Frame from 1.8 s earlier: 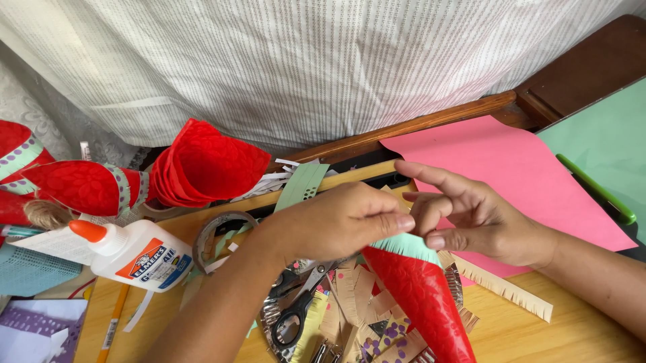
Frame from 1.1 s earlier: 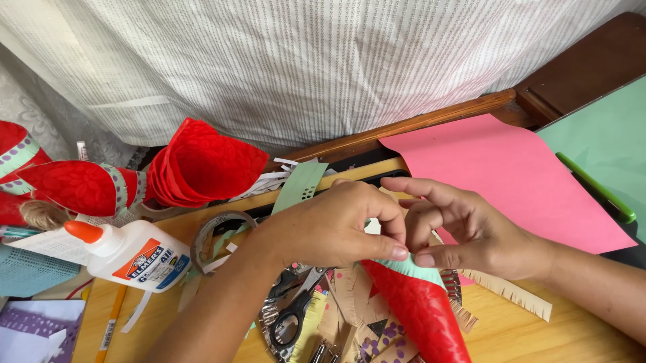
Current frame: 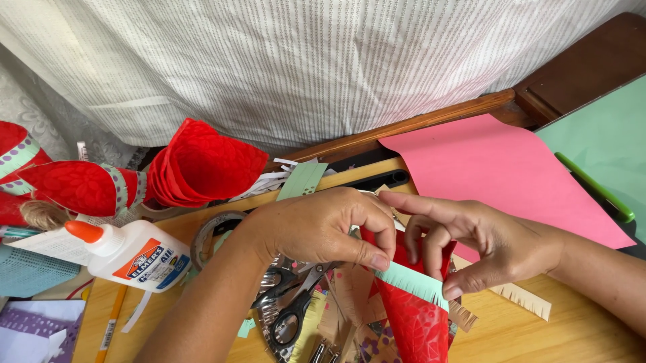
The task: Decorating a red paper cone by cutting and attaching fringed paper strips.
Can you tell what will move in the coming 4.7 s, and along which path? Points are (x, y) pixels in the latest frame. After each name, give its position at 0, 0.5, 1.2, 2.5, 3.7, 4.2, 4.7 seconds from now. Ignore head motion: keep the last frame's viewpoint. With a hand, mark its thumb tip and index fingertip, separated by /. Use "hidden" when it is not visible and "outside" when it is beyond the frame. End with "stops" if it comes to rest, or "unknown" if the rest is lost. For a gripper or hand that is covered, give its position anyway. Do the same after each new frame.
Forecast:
red paper cone: (416, 309) (412, 306) (398, 289) (387, 249) (421, 216) (393, 208) (413, 204)
mint green fringed paper strip: (411, 281) (408, 273) (374, 248) (420, 203) (472, 245) (423, 185) (440, 207)
white tape backing strip: hidden hidden hidden (399, 172) (452, 162) (400, 106) (420, 127)
left hand: (388, 267)/(387, 270) (391, 257)/(381, 263) (331, 248)/(349, 239) (384, 176)/(383, 167) (452, 203)/(437, 220) (385, 155)/(393, 157) (409, 166)/(402, 189)
right hand: (441, 299)/(383, 197) (441, 292)/(386, 194) (424, 268)/(386, 196) (429, 231)/(423, 185) (484, 225)/(475, 231) (423, 153)/(425, 174) (441, 182)/(439, 195)

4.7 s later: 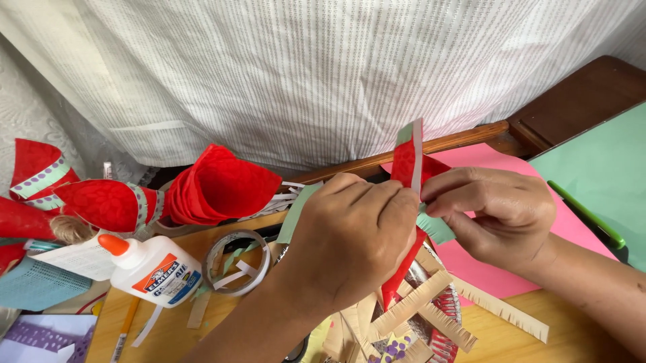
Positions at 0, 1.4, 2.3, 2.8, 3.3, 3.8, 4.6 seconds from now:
red paper cone: (412, 224) (414, 211) (405, 216) (400, 232) (433, 254) (432, 278) (430, 284)
mint green fringed paper strip: (436, 227) (429, 241) (426, 243) (430, 233) (471, 237) (459, 247) (451, 261)
white tape backing strip: (417, 156) (420, 165) (406, 164) (393, 179) (389, 187) (390, 216) (359, 221)
left hand: (407, 190)/(402, 210) (405, 200)/(400, 217) (400, 199)/(390, 230) (350, 177)/(346, 198) (350, 177)/(343, 192) (369, 211)/(409, 190) (368, 232)/(364, 229)
right hand: (437, 204)/(435, 216) (431, 219)/(430, 226) (427, 222)/(430, 229) (436, 215)/(439, 221) (460, 217)/(468, 216) (448, 230)/(455, 228) (437, 241)/(442, 236)

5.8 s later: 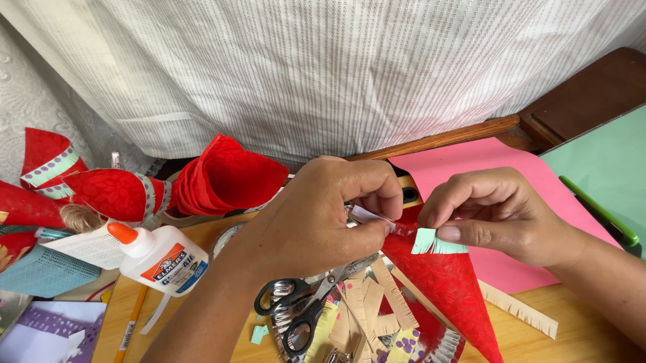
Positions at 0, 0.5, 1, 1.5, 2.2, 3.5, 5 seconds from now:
red paper cone: (447, 280) (443, 286) stops
mint green fringed paper strip: (438, 243) (450, 261) (447, 259) (439, 251) (430, 248) (429, 247) (423, 247)
white tape backing strip: (370, 217) (378, 224) (373, 219) (379, 217) (375, 217) (393, 228) (415, 240)
left hand: (377, 228)/(386, 227) (383, 236)/(388, 233) (385, 224)/(389, 231) (383, 226)/(402, 215) (379, 228)/(402, 216) (381, 222)/(383, 234) (392, 230)/(405, 200)
right hand: (440, 234)/(431, 229) (449, 243)/(446, 247) (444, 247)/(442, 245) (439, 236)/(435, 237) (435, 241)/(430, 225) (423, 238)/(450, 225) (428, 237)/(421, 208)

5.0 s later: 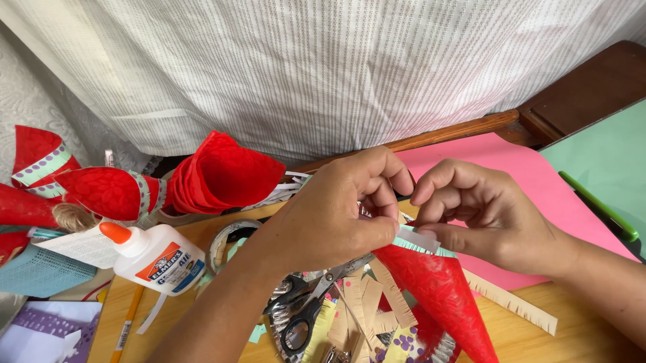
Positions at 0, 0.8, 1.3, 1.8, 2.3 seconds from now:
white tape backing strip: (414, 238) (405, 232) (410, 233) (407, 231) (428, 228)
left hand: (390, 229)/(404, 198) (397, 194)/(387, 221) (402, 207)/(394, 216) (395, 219)/(380, 237) (395, 216)/(393, 200)
right hand: (427, 235)/(420, 206) (430, 239)/(414, 207) (428, 236)/(415, 210) (431, 243)/(414, 205) (435, 221)/(425, 206)

